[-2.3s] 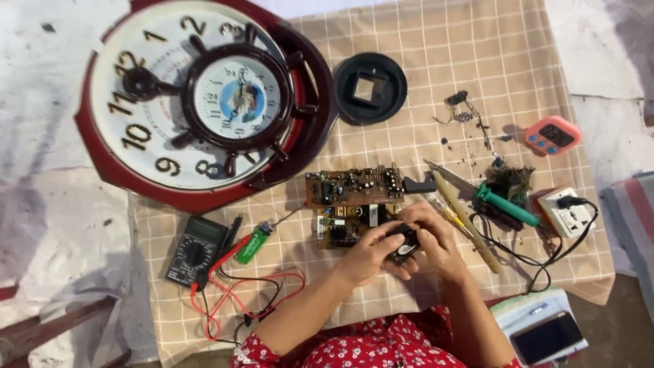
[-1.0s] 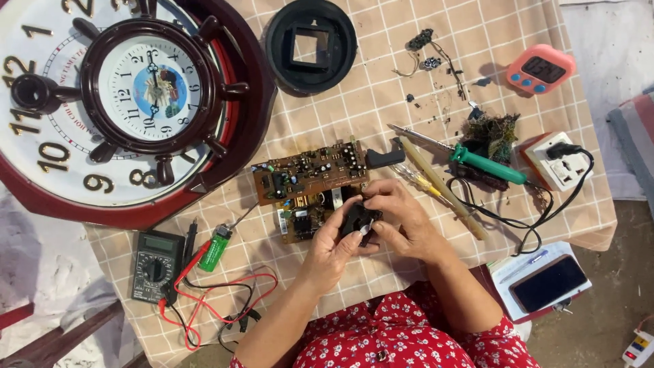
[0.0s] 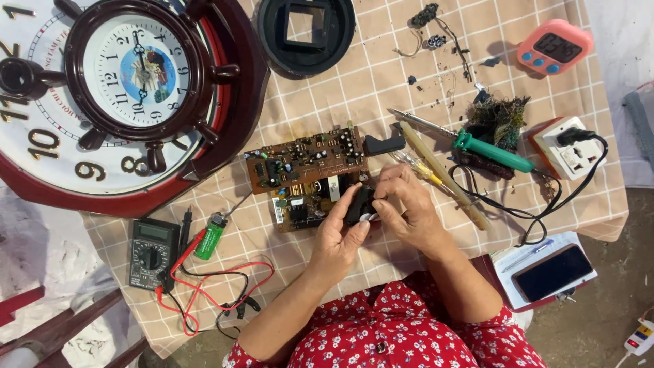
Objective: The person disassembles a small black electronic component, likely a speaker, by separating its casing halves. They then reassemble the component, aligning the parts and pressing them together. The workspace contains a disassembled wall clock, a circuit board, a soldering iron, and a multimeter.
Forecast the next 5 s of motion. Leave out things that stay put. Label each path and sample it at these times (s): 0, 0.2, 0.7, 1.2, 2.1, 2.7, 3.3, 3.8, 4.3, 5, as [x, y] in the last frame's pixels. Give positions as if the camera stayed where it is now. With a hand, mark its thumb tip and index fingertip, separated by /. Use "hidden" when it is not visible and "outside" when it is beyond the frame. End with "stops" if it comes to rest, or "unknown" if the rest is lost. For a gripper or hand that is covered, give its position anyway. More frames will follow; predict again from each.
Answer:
black casing piece with white disc: [365, 214] [364, 212] [361, 214] [356, 210] [355, 210] [353, 212] [355, 215] [351, 214] [351, 220] [358, 221]
left hand: [366, 225]/[356, 188] [364, 218]/[358, 185] [354, 218]/[355, 189] [348, 216]/[344, 183] [355, 218]/[347, 183] [347, 221]/[339, 190] [345, 217]/[342, 189] [345, 224]/[340, 191] [342, 224]/[342, 195] [350, 230]/[350, 201]
right hand: [376, 202]/[376, 197] [372, 201]/[372, 199] [372, 220]/[364, 190] [364, 214]/[366, 202] [359, 218]/[363, 205] [361, 222]/[363, 205] [362, 226]/[359, 191] [360, 217]/[356, 204] [364, 226]/[362, 194] [371, 221]/[369, 190]

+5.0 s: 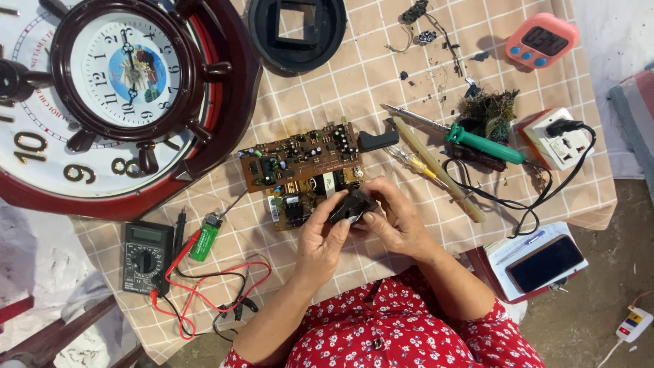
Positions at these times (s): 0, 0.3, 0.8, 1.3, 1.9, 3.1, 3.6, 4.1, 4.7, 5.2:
small black component body: [353, 208] [359, 214] [360, 217] [363, 215] [363, 216] [343, 218] [343, 215] [335, 214] [334, 212] [364, 233]
black casing piece with white disc: [354, 216] hidden hidden hidden hidden [362, 238] [379, 221] [398, 204] [400, 197] [400, 197]
small flat black casing fragment: hidden hidden hidden hidden hidden [394, 207] [404, 188] stops
left hand: [346, 224]/[345, 195] [356, 227]/[355, 206] [358, 227]/[355, 208] [358, 228]/[361, 218] [360, 230]/[356, 210] [327, 218]/[331, 209] [326, 215]/[339, 192] [324, 218]/[332, 194] [313, 212]/[328, 189] [365, 247]/[365, 224]
right hand: [366, 215]/[364, 184] [373, 218]/[359, 202] [376, 221]/[362, 207] [380, 229]/[361, 200] [377, 219]/[367, 200] [402, 202]/[402, 198] [378, 237]/[361, 234] [415, 198]/[410, 193] [373, 224]/[375, 224] [378, 237]/[362, 212]

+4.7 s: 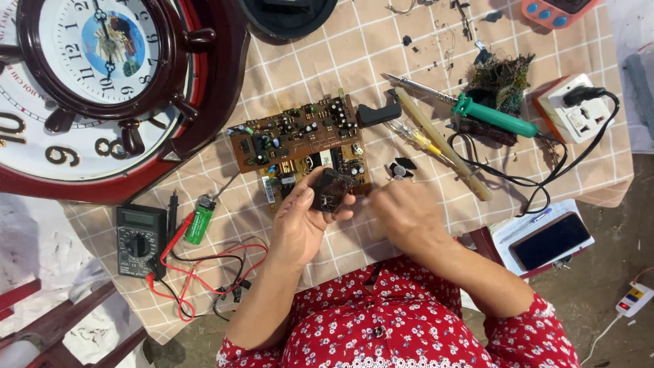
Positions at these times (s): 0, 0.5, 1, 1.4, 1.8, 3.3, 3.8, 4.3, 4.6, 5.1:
small black component body: [330, 191] [362, 213] [373, 226] [365, 217] [364, 212] [352, 223] [356, 232] [360, 228] [358, 227] [363, 231]
left hand: [308, 192]/[324, 167] [364, 228]/[363, 203] [370, 237]/[369, 211] [359, 233]/[357, 200] [354, 223]/[358, 194] [358, 227]/[372, 210] [350, 241]/[366, 225] [340, 231]/[370, 202] [360, 241]/[369, 203] [370, 249]/[365, 211]
right hand: [373, 203]/[374, 204] [377, 218]/[360, 191] [389, 229]/[377, 214] [392, 227]/[367, 204] [385, 208]/[369, 208] [370, 233]/[366, 222] [375, 238]/[368, 220] [376, 232]/[372, 218] [374, 241]/[365, 212] [390, 235]/[371, 217]

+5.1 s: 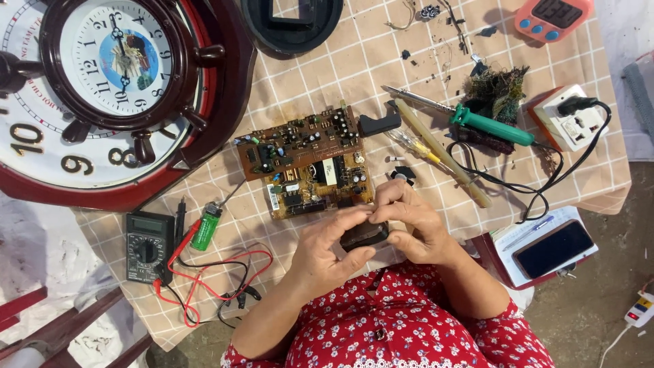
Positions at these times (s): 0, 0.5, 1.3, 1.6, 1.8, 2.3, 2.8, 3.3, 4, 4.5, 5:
small black component body: [364, 235] [369, 235] [350, 200] [329, 194] [336, 197] [350, 204] [361, 211] [366, 221] [362, 217] [339, 212] [337, 217]
left hand: [371, 252]/[366, 216] [377, 245]/[373, 218] [344, 206]/[352, 191] [320, 199]/[325, 181] [324, 201]/[330, 183] [341, 208]/[348, 191] [352, 215]/[360, 197] [366, 235]/[364, 211] [357, 229]/[357, 210] [333, 219]/[334, 197] [328, 211]/[341, 201]
right hand: [390, 238]/[372, 222] [394, 234]/[376, 218] [391, 196]/[378, 190] [369, 218]/[366, 219] [365, 219]/[370, 223] [378, 209]/[371, 212] [379, 213]/[367, 184] [386, 227]/[378, 210] [393, 222]/[382, 194] [394, 220]/[387, 213] [441, 167]/[438, 165]

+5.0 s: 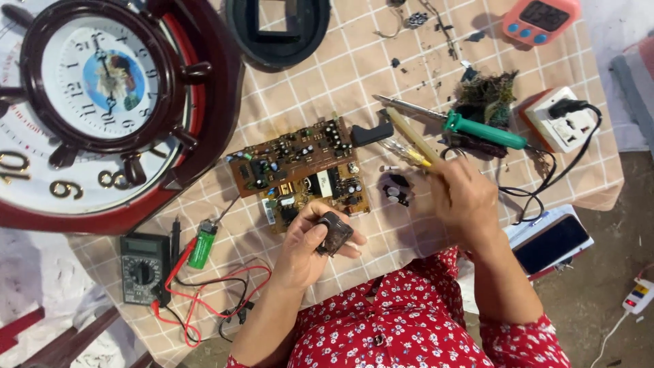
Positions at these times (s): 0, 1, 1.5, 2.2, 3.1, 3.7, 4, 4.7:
small black component body: [333, 233] [342, 218] [345, 214] [343, 221] [346, 228] [345, 225] [351, 228] [352, 225]
black casing piece with white disc: [395, 191] [396, 187] [351, 209] [339, 214] [343, 220] [341, 218] [348, 220] [348, 218]
left hand: [324, 228]/[336, 217] [330, 212]/[341, 184] [339, 217]/[339, 183] [338, 225]/[333, 188] [339, 222]/[343, 192] [339, 220]/[345, 188] [347, 222]/[351, 190] [351, 222]/[350, 186]
right hand: [434, 175]/[431, 173] [404, 204]/[399, 181] [358, 222]/[358, 195] [361, 248]/[357, 222] [364, 240]/[359, 228] [381, 230]/[375, 227] [363, 236]/[362, 231] [358, 223]/[358, 201]

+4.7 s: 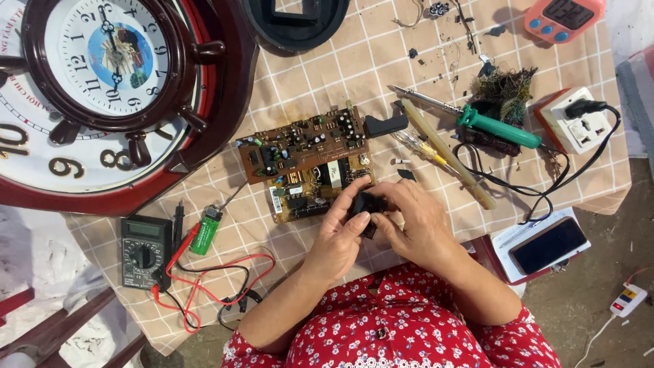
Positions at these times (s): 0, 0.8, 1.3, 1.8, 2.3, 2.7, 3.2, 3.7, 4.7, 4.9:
small black component body: [365, 216] [358, 217] [359, 217] [356, 218] [358, 213] [362, 214] [365, 217] [370, 214] [404, 220] [405, 222]
black casing piece with white disc: [366, 206] [353, 208] [354, 209] [350, 209] [352, 205] [356, 208] [363, 208] [368, 207] hidden hidden
left hand: [363, 212]/[363, 176] [363, 216]/[361, 180] [361, 215]/[359, 180] [358, 211]/[359, 187] [358, 220]/[355, 174] [364, 225]/[359, 175] [355, 208]/[366, 176] [368, 211]/[372, 180] [398, 242]/[392, 211] [399, 239]/[395, 212]
right hand: [371, 214]/[372, 191] [379, 216]/[368, 209] [377, 223]/[371, 197] [414, 204]/[409, 188] [420, 180]/[412, 168] [412, 183]/[413, 173] [375, 212]/[371, 211] [388, 213]/[382, 195] [415, 223]/[404, 209] [416, 229]/[403, 212]

